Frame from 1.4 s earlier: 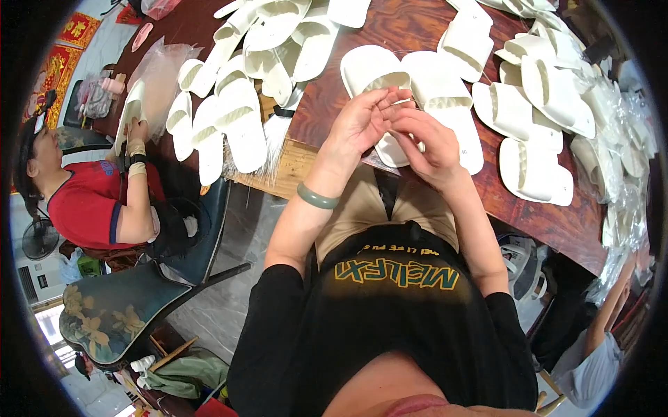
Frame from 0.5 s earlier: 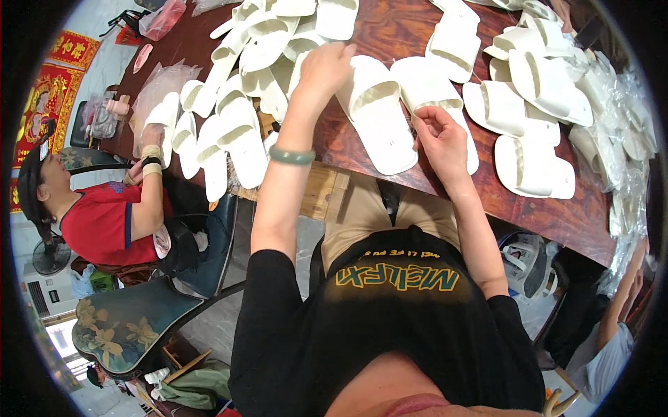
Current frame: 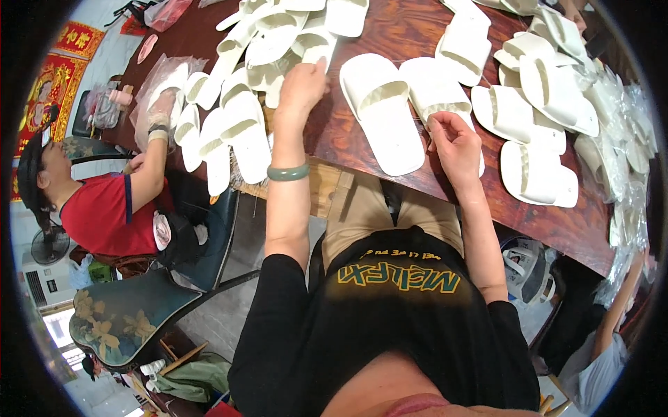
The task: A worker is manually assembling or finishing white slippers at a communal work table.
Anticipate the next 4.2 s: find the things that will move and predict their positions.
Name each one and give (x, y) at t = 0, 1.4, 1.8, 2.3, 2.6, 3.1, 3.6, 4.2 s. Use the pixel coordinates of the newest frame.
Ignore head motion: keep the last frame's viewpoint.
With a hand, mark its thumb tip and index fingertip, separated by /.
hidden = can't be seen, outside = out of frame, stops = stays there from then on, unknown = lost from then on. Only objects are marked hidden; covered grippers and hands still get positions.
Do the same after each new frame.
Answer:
left hand: (324, 56)/(319, 76) (420, 54)/(416, 57) (412, 44)/(415, 48) (424, 55)/(428, 57) (424, 53)/(427, 56) (417, 47)/(421, 49) (418, 51)/(420, 51) (413, 47)/(418, 50)
right hand: (432, 122)/(432, 119) (453, 141)/(457, 149) (448, 103)/(448, 104) (446, 105)/(446, 104) (443, 80)/(445, 70) (432, 61)/(434, 59) stops

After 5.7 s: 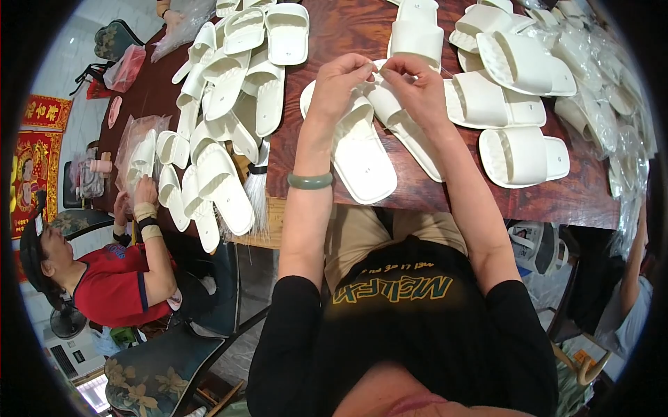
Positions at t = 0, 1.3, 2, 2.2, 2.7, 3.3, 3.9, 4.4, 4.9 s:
white slipper: (355, 144) (355, 144) (355, 144) (347, 133) (303, 158) (198, 159) (198, 150) stops
white slipper: (402, 123) (401, 122) (401, 112) (403, 118) (258, 150) hidden hidden hidden hidden
white slipper: hidden hidden (549, 128) (549, 128) (549, 128) (549, 128) (559, 123) (340, 130) (322, 155)
white slipper: hidden hidden hidden hidden (587, 101) (587, 101) (587, 85) (423, 132) (409, 132)
right hand: (386, 72)/(386, 67) (386, 71)/(386, 67) (410, 58)/(404, 53) (410, 63)/(404, 56) (441, 117)/(435, 103) (571, 176)/(580, 161) (578, 122)/(580, 102) (411, 162)/(402, 130) (438, 133)/(420, 102)

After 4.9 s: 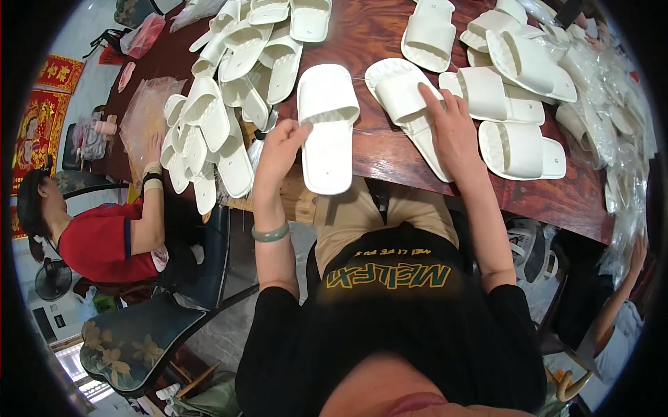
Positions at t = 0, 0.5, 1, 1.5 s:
white slipper: (328, 127) (350, 120) (348, 109) (348, 109)
white slipper: (412, 113) (407, 95) stops
left hand: (310, 126)/(309, 130) (327, 123)/(317, 113) (377, 145)/(327, 103) (377, 142)/(331, 106)
right hand: (440, 118)/(426, 86) (433, 98)/(426, 82) (369, 145)/(360, 134) (361, 137)/(358, 135)

